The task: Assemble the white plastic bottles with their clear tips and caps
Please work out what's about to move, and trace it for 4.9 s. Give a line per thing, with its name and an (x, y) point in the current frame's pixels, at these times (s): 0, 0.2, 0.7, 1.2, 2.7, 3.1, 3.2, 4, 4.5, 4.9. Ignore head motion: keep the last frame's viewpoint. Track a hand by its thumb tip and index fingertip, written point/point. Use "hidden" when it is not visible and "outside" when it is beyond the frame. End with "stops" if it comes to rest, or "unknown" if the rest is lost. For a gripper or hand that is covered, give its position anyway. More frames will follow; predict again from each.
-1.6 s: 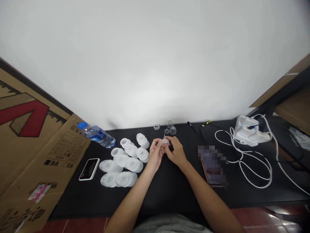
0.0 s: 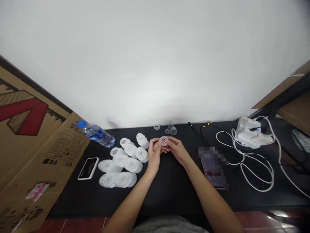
clear nozzle tip with screw collar: (164, 140) (165, 141) (164, 140) (163, 141) hidden (161, 142) (163, 142) (161, 139) (157, 139) (155, 140)
white plastic bottle: (126, 144) (126, 144) (126, 144) (126, 144) (130, 131) (137, 122) (140, 119) (176, 137) (167, 141) (164, 143)
right hand: (166, 141)/(163, 138) (167, 140)/(164, 139) (167, 140)/(163, 138) (164, 144)/(162, 137) (112, 143)/(122, 146) (124, 123)/(131, 119) (137, 118)/(143, 114) (176, 128)/(174, 128) (164, 144)/(166, 141) (164, 146)/(164, 141)

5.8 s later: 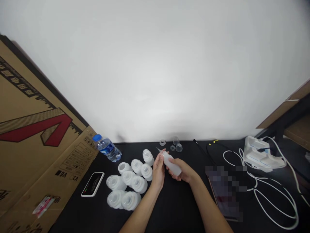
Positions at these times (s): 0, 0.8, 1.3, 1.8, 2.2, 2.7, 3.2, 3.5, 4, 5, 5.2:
clear nozzle tip with screw collar: (164, 154) (160, 155) (161, 155) (161, 152) (161, 152) (157, 155) (159, 154) stops
white plastic bottle: (173, 166) (171, 157) (171, 157) (171, 158) (170, 164) (167, 163) (168, 164) (169, 165) (168, 166) (167, 163) (167, 164)
left hand: (162, 155)/(164, 149) (162, 155)/(163, 156) (162, 155)/(162, 158) (161, 155)/(162, 149) (160, 154)/(163, 148) (157, 154)/(162, 153) (159, 154)/(165, 151) (160, 154)/(165, 151) unknown
right hand: (168, 156)/(167, 169) (169, 160)/(170, 153) (173, 159)/(168, 153) (166, 160)/(168, 157) (168, 152)/(162, 161) (161, 161)/(164, 160) (167, 152)/(161, 163) (164, 160)/(163, 162) (166, 155)/(162, 168) (163, 163)/(168, 164) (162, 164)/(167, 165)

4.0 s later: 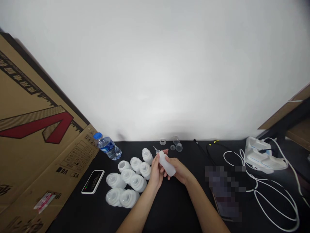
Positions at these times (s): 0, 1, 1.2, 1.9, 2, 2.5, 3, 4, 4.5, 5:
clear nozzle tip with screw collar: (159, 153) (159, 153) (159, 153) (163, 148) (164, 149) (169, 153) (175, 158) stops
white plastic bottle: (168, 165) (166, 162) (166, 163) (164, 162) (164, 163) (167, 166) (171, 172) (170, 171) (170, 173) (170, 173)
clear plastic cap: (179, 148) (179, 148) (179, 148) (179, 148) (180, 148) (180, 152) (179, 150) (175, 152) stops
right hand: (165, 155)/(161, 167) (163, 163)/(167, 164) (162, 163)/(166, 164) (176, 150)/(175, 151) (178, 150)/(177, 145) (179, 151)/(180, 147) (182, 145)/(179, 146) (177, 148)/(175, 150) (177, 148)/(178, 155) (177, 149)/(177, 156)

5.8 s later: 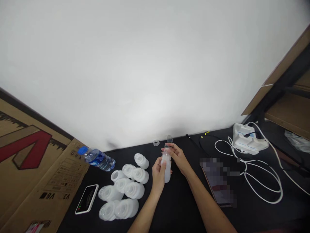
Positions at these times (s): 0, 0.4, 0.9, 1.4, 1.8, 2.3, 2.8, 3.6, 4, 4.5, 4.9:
clear nozzle tip with screw collar: (167, 156) (179, 144) (144, 167) (140, 169) (141, 167) stops
white plastic bottle: (167, 170) (175, 153) (146, 173) (144, 174) (144, 171) stops
clear plastic cap: (167, 151) (182, 140) (145, 165) (140, 168) stops
translucent screw collar ring: (156, 143) (156, 143) (156, 143) (156, 143) (156, 143) (159, 151) (161, 156) (166, 158) (165, 159) (164, 155) (161, 154)
clear nozzle tip: (167, 146) (167, 146) (167, 146) (167, 146) (167, 146) (167, 146) (167, 146) (171, 156) (171, 158) (173, 147) (172, 150)
left hand: (166, 160)/(167, 159) (165, 162)/(170, 162) (179, 176)/(182, 175) (179, 175)/(180, 173) (178, 177)/(180, 178) (177, 178)/(179, 178) (173, 171)/(176, 166) (168, 168)/(170, 157) (166, 164)/(167, 156) (161, 156)/(163, 155) (156, 155)/(162, 157)
right hand: (167, 150)/(165, 148) (186, 138)/(178, 140) (152, 170)/(152, 159) (149, 172)/(148, 161) (160, 149)/(157, 143) (163, 154)/(160, 150) (168, 147)/(165, 147) (171, 157)/(171, 154) (173, 160)/(172, 158) (173, 149)/(173, 149) (172, 147)/(174, 154)

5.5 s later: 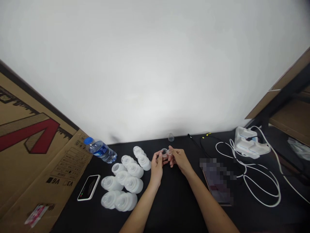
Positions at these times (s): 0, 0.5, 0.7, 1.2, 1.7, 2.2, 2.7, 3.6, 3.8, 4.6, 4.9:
left hand: (162, 153)/(163, 151) (163, 153)/(164, 152) (164, 153)/(165, 152) (161, 153)/(162, 151) (162, 153)/(163, 151) (163, 154)/(164, 152) (167, 156)/(166, 151) (169, 160)/(167, 154) (169, 159)/(167, 153) (167, 158)/(165, 153) (166, 157)/(162, 155)
right hand: (169, 146)/(168, 155) (168, 147)/(171, 158) (166, 148)/(172, 159) (165, 152)/(167, 153) (167, 152)/(166, 150) (166, 153)/(165, 153) (167, 153)/(167, 152) (168, 155)/(166, 152) (168, 155)/(165, 153) (168, 156)/(163, 152) (167, 157)/(162, 151)

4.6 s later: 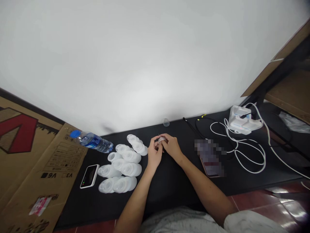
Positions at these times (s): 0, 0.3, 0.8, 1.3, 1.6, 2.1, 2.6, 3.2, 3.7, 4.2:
translucent screw collar ring: (161, 140) (162, 140) (161, 138) (162, 137) (162, 137) (163, 138) (162, 138) (163, 131) stops
clear nozzle tip: (161, 138) (161, 139) (161, 137) (162, 137) (162, 137) (163, 138) (162, 138) (163, 130) stops
white plastic bottle: (114, 158) (114, 158) (114, 158) (114, 158) (114, 158) (114, 158) (114, 158) (114, 158) (115, 157) (122, 141)
left hand: (163, 142)/(161, 137) (162, 142)/(158, 140) (160, 140)/(160, 141) (162, 141)/(163, 144) (162, 141)/(163, 144) (163, 141)/(164, 144) (163, 144)/(160, 141) (104, 157)/(106, 154) (111, 161)/(112, 155) (114, 150)/(107, 145)
right hand: (164, 141)/(159, 137) (163, 142)/(158, 136) (161, 136)/(161, 136) (160, 137)/(159, 136) (161, 137)/(159, 136) (161, 137)/(160, 136) (161, 137)/(162, 137) (164, 134)/(164, 129) (167, 130)/(166, 132) (167, 130)/(165, 132)

